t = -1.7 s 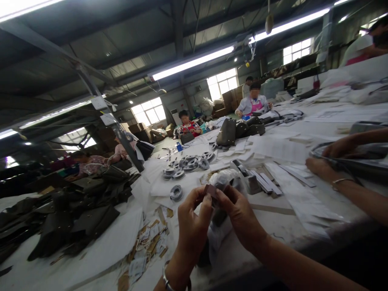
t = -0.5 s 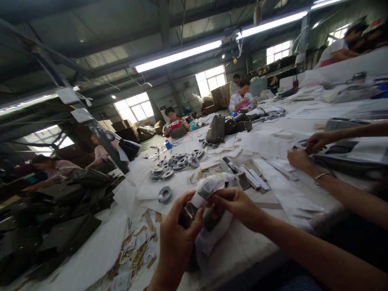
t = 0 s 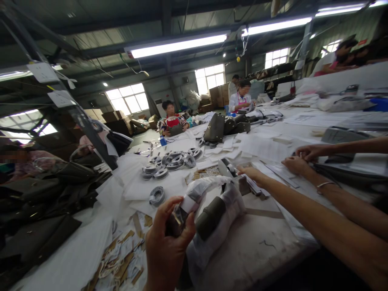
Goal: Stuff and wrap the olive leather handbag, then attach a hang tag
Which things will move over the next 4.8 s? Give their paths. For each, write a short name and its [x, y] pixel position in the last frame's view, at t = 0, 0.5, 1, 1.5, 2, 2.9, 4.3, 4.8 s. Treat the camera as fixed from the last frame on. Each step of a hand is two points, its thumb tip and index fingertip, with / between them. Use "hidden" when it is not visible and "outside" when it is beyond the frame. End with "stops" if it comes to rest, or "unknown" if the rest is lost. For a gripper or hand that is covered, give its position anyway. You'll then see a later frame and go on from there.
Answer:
olive leather handbag with wrapped strap: [206, 222] [207, 222] [207, 229] [206, 240] [207, 244] [214, 244] stops
left hand: [189, 213]/[179, 201] [189, 213]/[180, 202] [194, 213]/[184, 200] [195, 221]/[187, 206] [199, 224]/[188, 209] [205, 229]/[195, 213] [160, 246]/[164, 240] [125, 253]/[121, 258]

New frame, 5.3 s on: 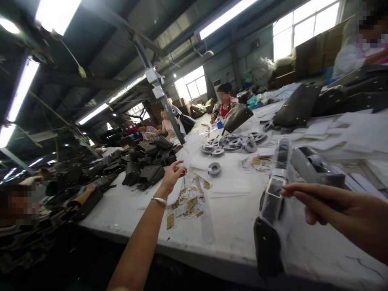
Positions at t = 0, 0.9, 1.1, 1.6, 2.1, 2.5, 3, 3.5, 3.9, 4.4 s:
hang tag with string: hidden [302, 230] [312, 232] [329, 247] [353, 265] [355, 265] [370, 281] [314, 249] [309, 235] [281, 225]
left hand: [186, 165]/[186, 163] [251, 158]/[251, 153] [279, 187]/[274, 184] [287, 200]/[282, 210] [271, 188]/[274, 171] [292, 217]/[297, 176] [258, 188]/[257, 186] [279, 214]/[273, 213] [241, 200]/[244, 200] [275, 222]/[276, 203]

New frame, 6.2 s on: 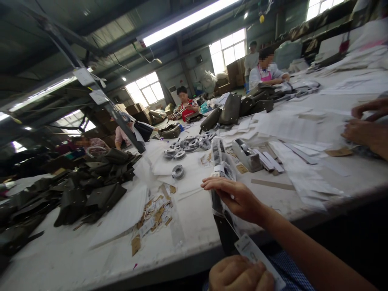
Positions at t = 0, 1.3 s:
olive leather handbag with wrapped strap: [225, 209] [254, 145]
hang tag with string: [258, 260] [227, 161]
left hand: [266, 269]/[271, 269] [234, 165]/[235, 156]
right hand: [219, 191]/[206, 189] [268, 135]/[269, 133]

